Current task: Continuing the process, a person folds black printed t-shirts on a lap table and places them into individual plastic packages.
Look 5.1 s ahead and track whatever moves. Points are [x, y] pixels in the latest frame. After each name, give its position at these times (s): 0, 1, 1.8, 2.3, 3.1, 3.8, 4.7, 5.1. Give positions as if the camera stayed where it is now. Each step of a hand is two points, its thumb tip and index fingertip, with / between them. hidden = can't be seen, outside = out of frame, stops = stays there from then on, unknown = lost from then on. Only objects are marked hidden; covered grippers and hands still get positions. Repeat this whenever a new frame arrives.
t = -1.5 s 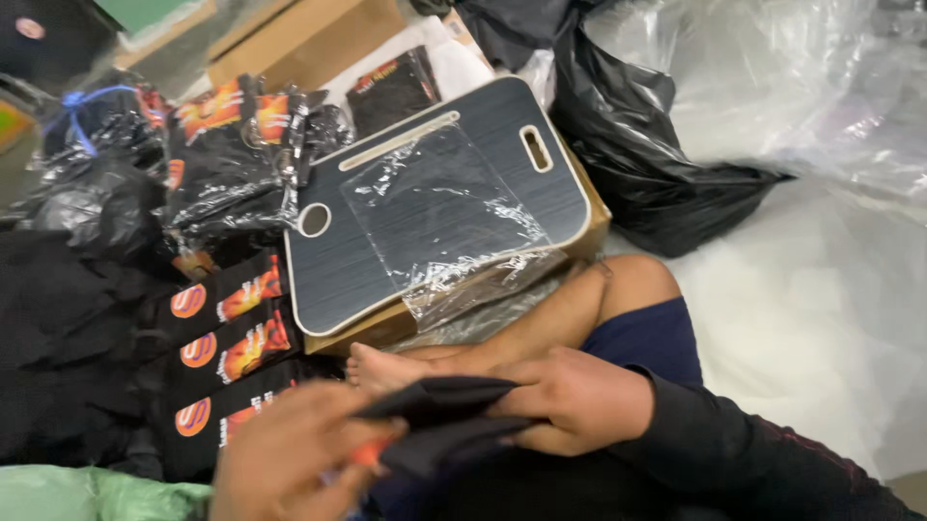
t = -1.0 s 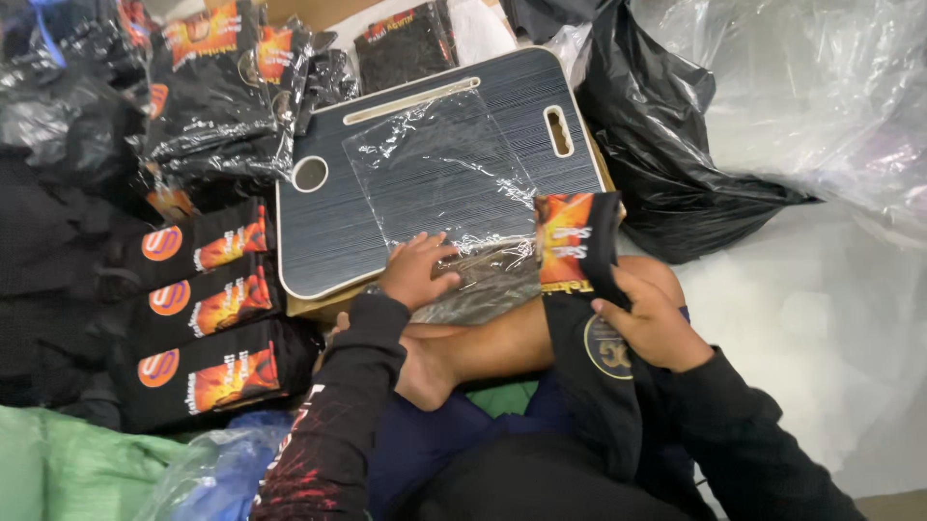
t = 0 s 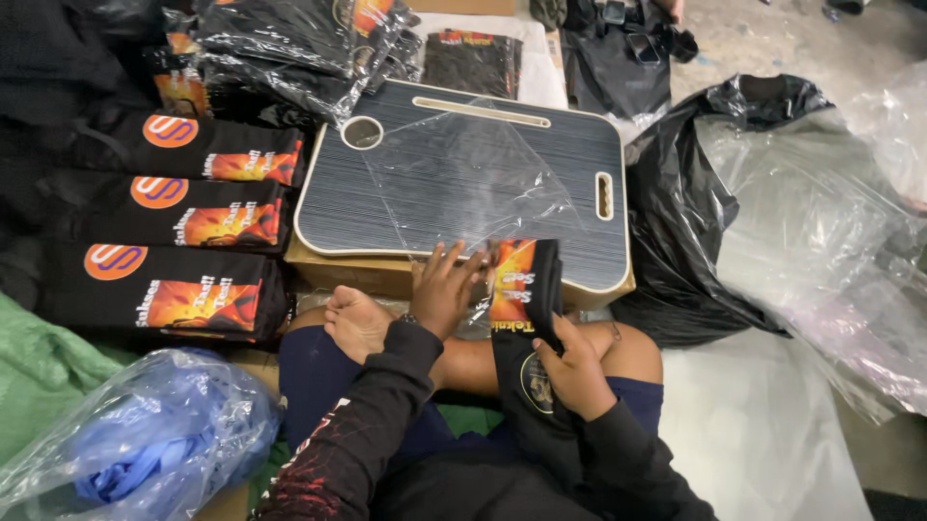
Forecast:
folded black printed t-shirt: [527, 344] [514, 331] [513, 292] [648, 272] [684, 264] [492, 195] [450, 227] [476, 220]
clear plastic packaging bag: [466, 188] [504, 214] [527, 195] [728, 214] [785, 224] [515, 172] [456, 182] [461, 195]
left hand: [478, 282]/[486, 260] [500, 294]/[508, 266] [478, 274]/[493, 231] [602, 414]/[580, 267] [568, 380]/[612, 354] [474, 322]/[459, 277] [424, 207]/[439, 224] [423, 221]/[438, 242]
right hand: [536, 348]/[535, 317] [515, 336]/[516, 302] [510, 324]/[517, 313] [576, 376]/[603, 359] [669, 319]/[709, 278] [501, 206]/[497, 190] [444, 260]/[440, 233] [514, 224]/[496, 200]

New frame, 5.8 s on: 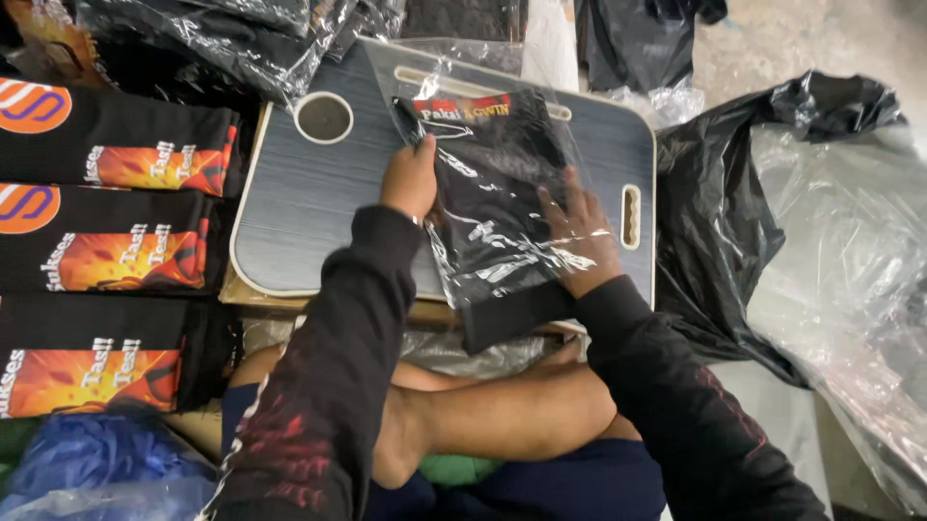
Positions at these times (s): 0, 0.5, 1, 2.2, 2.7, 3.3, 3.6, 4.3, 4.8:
folded black printed t-shirt: [492, 210] [494, 206] [491, 196] [464, 153] [461, 153] [486, 185] stops
clear plastic packaging bag: [485, 177] [492, 180] [487, 177] [457, 166] [459, 167] [478, 184] [494, 195] [491, 197] [491, 202]
left hand: [439, 148]/[429, 143] [426, 330]/[410, 309] [417, 327]/[420, 325] [413, 314]/[423, 323] [414, 315]/[417, 319] [410, 311]/[417, 295] [408, 305]/[411, 299] [400, 291]/[395, 294] [405, 285]/[396, 294]
right hand: [552, 246]/[541, 204] [470, 349]/[479, 263] [464, 316]/[472, 251] [470, 271]/[470, 223] [463, 298]/[469, 243] [543, 339]/[545, 301] [570, 322]/[570, 309] [574, 301]/[575, 299] [577, 298]/[574, 295]

